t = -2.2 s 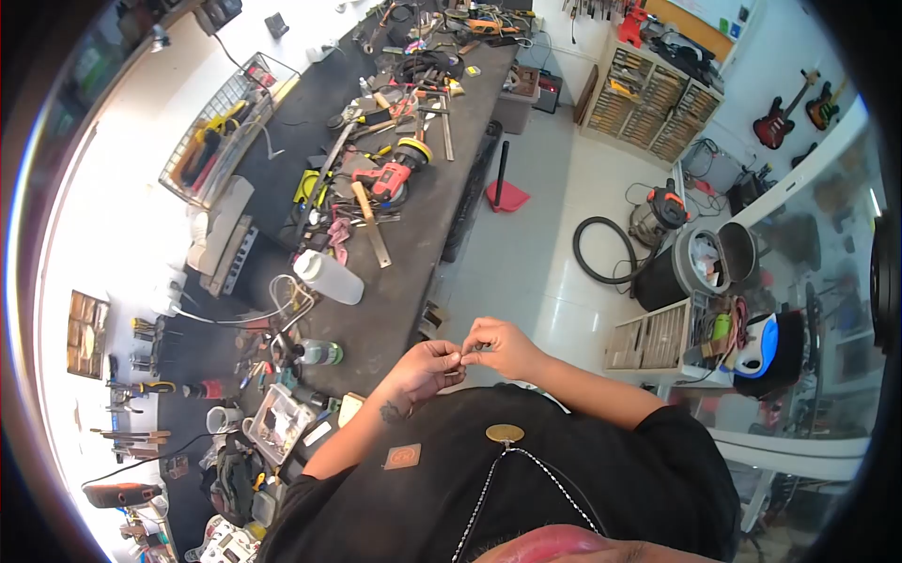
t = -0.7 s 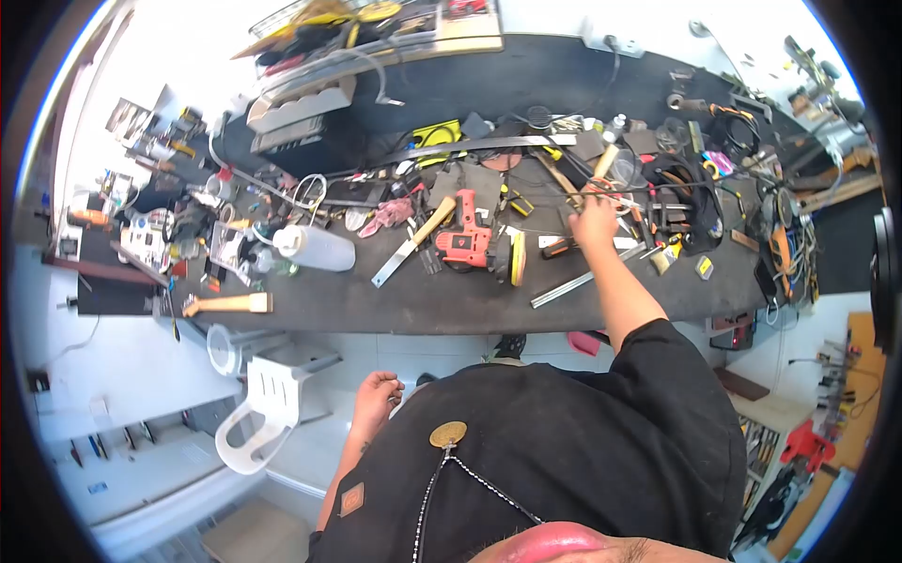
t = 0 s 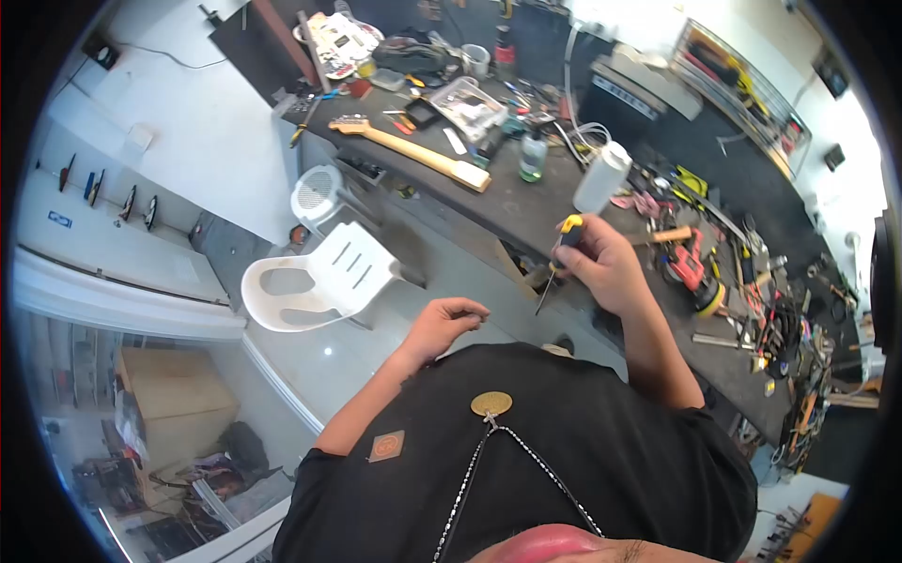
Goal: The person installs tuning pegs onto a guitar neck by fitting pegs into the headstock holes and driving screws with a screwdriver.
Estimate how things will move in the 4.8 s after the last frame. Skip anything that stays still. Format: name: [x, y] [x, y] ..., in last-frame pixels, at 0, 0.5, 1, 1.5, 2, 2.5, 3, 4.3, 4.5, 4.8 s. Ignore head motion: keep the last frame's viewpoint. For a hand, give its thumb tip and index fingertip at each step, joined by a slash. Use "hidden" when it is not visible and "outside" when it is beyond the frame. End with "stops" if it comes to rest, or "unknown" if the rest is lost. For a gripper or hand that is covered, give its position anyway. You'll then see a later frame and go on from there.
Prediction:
yellow and black screwdriver: [560, 256] [427, 140] [409, 97] [410, 123] [424, 139] [407, 135] [338, 157] [351, 92] stops
left hand: [478, 322]/[487, 311] [390, 216]/[394, 210] [391, 129]/[396, 126] [394, 126]/[397, 128] [409, 140]/[414, 141] [393, 137]/[398, 136] [326, 162]/[332, 161] [357, 118]/[356, 107] stops
right hand: [559, 252]/[558, 232] [431, 123]/[431, 116] [404, 102]/[415, 92] [387, 186]/[390, 206] [396, 198]/[402, 205] [396, 194]/[401, 196] [360, 195]/[370, 186] [351, 92]/[355, 84] stops

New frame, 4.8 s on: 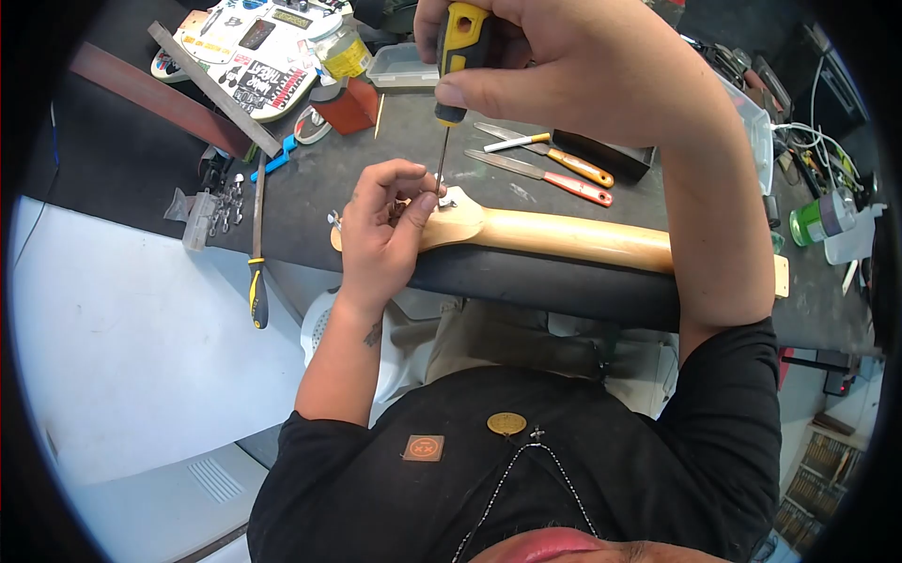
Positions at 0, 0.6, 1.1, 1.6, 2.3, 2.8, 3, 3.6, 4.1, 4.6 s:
yellow and black screwdriver: [452, 101] [461, 111] [462, 113] [456, 109] [464, 123] [454, 134] [457, 136] [444, 133] [431, 137] [438, 142]
wooden guitar neck with tuning pegs: [557, 235] [568, 241] [574, 244] [581, 245] [590, 246] [601, 246] [603, 246] [600, 242] [594, 228] [613, 232]
left hand: [433, 201]/[419, 169] [432, 194]/[421, 170] [430, 194]/[419, 170] [433, 196]/[422, 171] [444, 198]/[436, 174] [446, 202]/[438, 178] [448, 200]/[440, 178] [451, 195]/[450, 186] stops
right hand: [457, 93]/[459, 50] [464, 99]/[476, 64] [477, 106]/[485, 67] [468, 96]/[499, 64] [493, 122]/[474, 77] [490, 137]/[479, 117] [488, 146]/[484, 126] [484, 124]/[487, 102] [451, 116]/[442, 119] [443, 122]/[427, 120]

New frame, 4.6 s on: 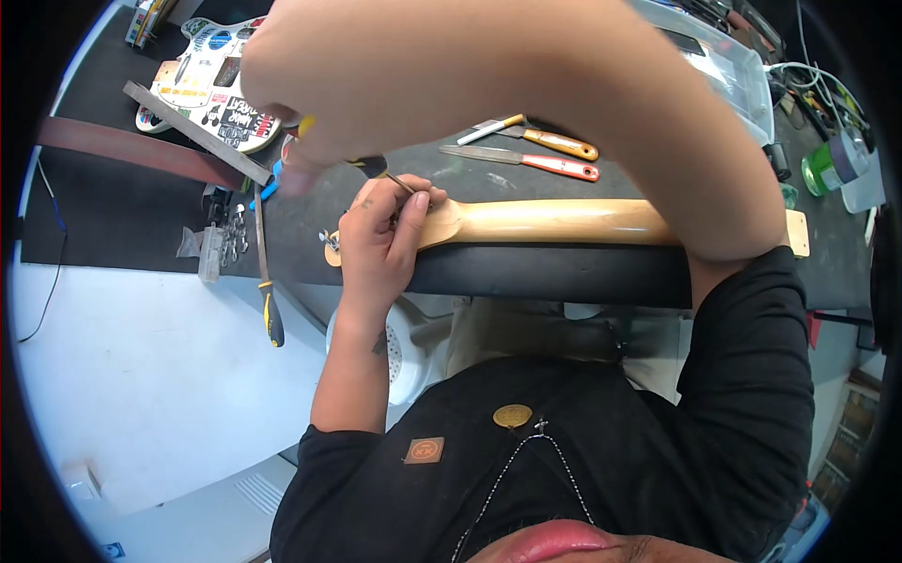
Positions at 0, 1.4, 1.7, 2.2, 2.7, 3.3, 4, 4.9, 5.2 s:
yellow and black screwdriver: [364, 160] [361, 172] [354, 169] [361, 175] [366, 170] [368, 178] [513, 45] [479, 95] [479, 95]
wooden guitar neck with tuning pegs: [561, 220] [560, 220] [558, 220] [560, 220] [562, 219] [562, 219] [568, 219] [599, 218] [599, 217]
left hand: [421, 193]/[426, 190] [416, 195]/[427, 191] [410, 196]/[422, 186] [416, 195]/[424, 199] [417, 196]/[427, 191] [414, 196]/[424, 188] [341, 174]/[340, 158] [338, 219]/[339, 205] [339, 211]/[339, 199]
right hand: [358, 142]/[354, 140] [345, 136]/[318, 133] [339, 137]/[309, 133] [330, 139]/[291, 136] [326, 135]/[281, 131] [426, 84]/[332, 70] [501, 49]/[511, 23] [705, 59]/[688, 48] [675, 65]/[644, 46]

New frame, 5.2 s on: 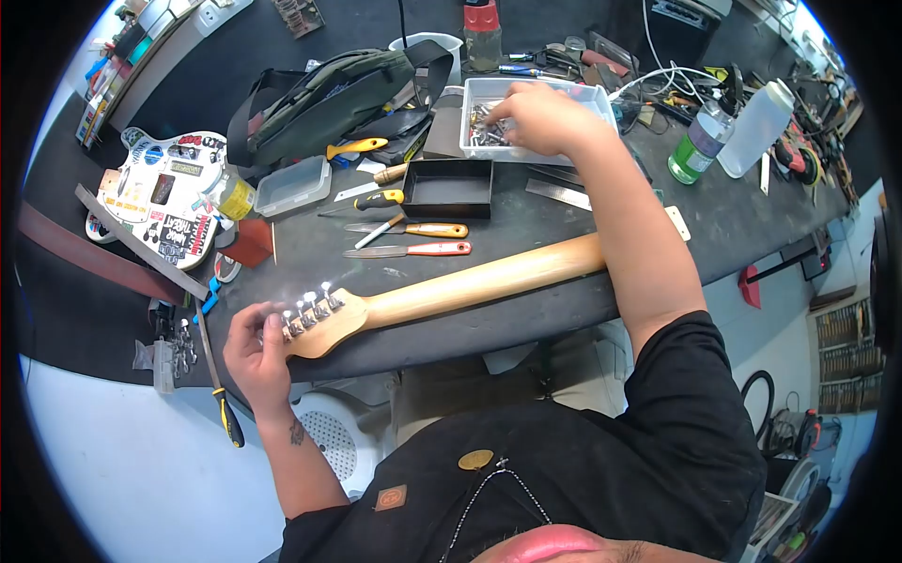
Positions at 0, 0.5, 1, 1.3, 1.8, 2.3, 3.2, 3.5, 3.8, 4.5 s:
wooden guitar neck with tuning pegs: [482, 280] [483, 280] [482, 283] [482, 283] [482, 283] [482, 283] [482, 283] [482, 283] [482, 283] [455, 290]
left hand: [271, 316]/[270, 306] [249, 328]/[243, 317] [258, 329]/[253, 318] stops
right hand: [524, 130]/[496, 122] [536, 120]/[513, 101] [510, 121]/[493, 111] [517, 116]/[498, 104] [506, 124]/[481, 113] [513, 130]/[494, 121] [496, 114]/[492, 108] [505, 105]/[499, 101] [498, 107]/[495, 102] [428, 108]/[427, 105]

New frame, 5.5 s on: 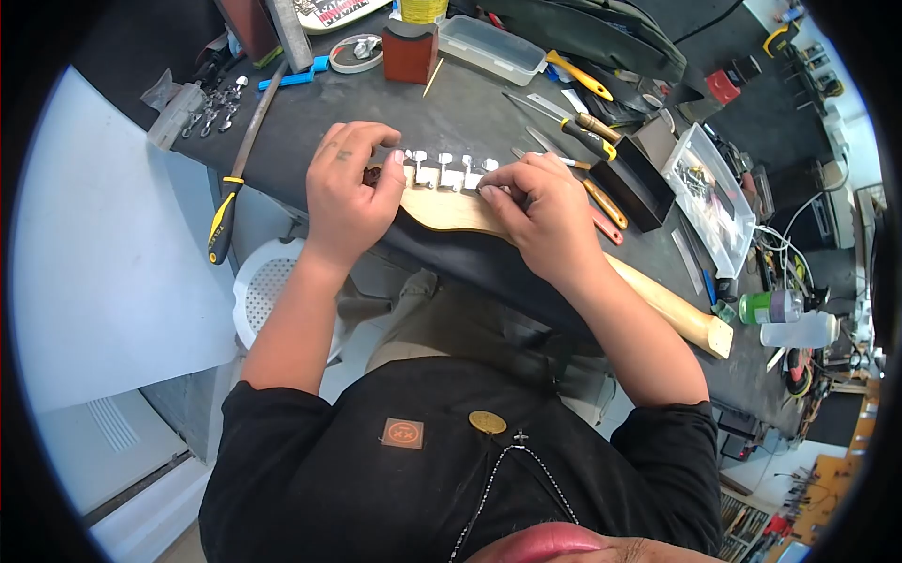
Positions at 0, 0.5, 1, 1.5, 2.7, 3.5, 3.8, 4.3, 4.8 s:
yellow and black screwdriver: [572, 129] [572, 129] [572, 129] [572, 129] [567, 115] [452, 55] [475, 70] [525, 121] [550, 137]
wooden guitar neck with tuning pegs: [609, 265] [618, 267] [614, 266] [612, 265] [631, 274] [624, 284] stops
left hand: [390, 154]/[392, 139] [461, 189]/[478, 160] [463, 189]/[470, 171] [462, 188]/[470, 171] [531, 100]/[540, 96] [470, 107]/[476, 101] [499, 119]/[495, 115] [528, 165]/[520, 161] [534, 174]/[502, 171]
right hand: [489, 193]/[492, 186] [498, 185]/[498, 176] [489, 195]/[490, 185] [485, 195]/[489, 184] [494, 204]/[500, 184] [524, 179]/[524, 167] [532, 173]/[530, 163] [613, 73]/[605, 85] [596, 103]/[606, 95]

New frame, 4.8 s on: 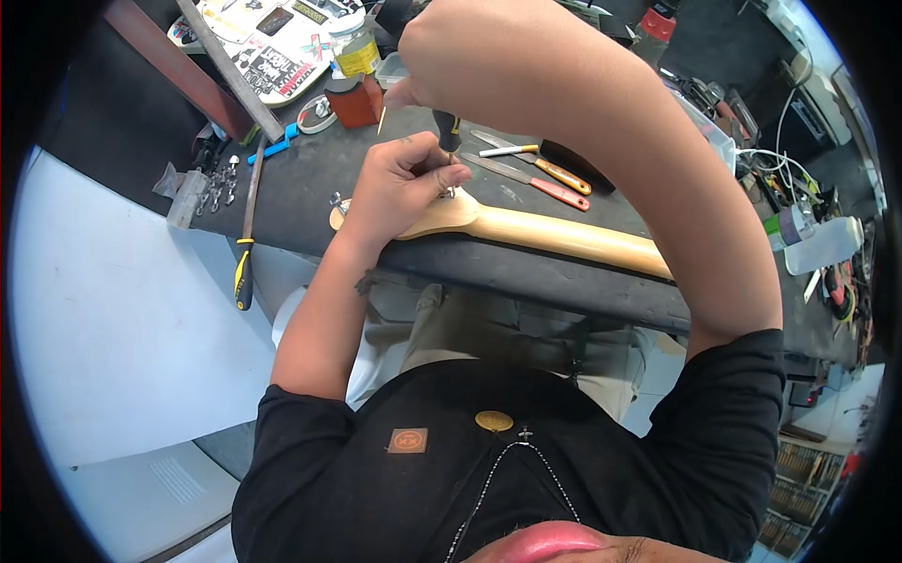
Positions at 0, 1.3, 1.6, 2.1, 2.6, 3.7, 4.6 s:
yellow and black screwdriver: [448, 135] [443, 108] [445, 129] [445, 120] [441, 104] [551, 107] [444, 138]
wooden guitar neck with tuning pegs: [547, 232] [547, 232] [547, 232] [547, 232] [535, 239] [584, 242] [560, 238]
left hand: [465, 170]/[439, 177] [458, 161]/[453, 152] [466, 167]/[466, 148] [455, 161]/[457, 155] [417, 121]/[415, 121] [556, 118]/[545, 114] [366, 217]/[355, 165]
right hand: [448, 95]/[462, 83] [416, 103]/[418, 64] [460, 133]/[430, 102] [443, 125]/[420, 94] [451, 199]/[478, 195] [703, 91]/[703, 101] [534, 242]/[536, 210]

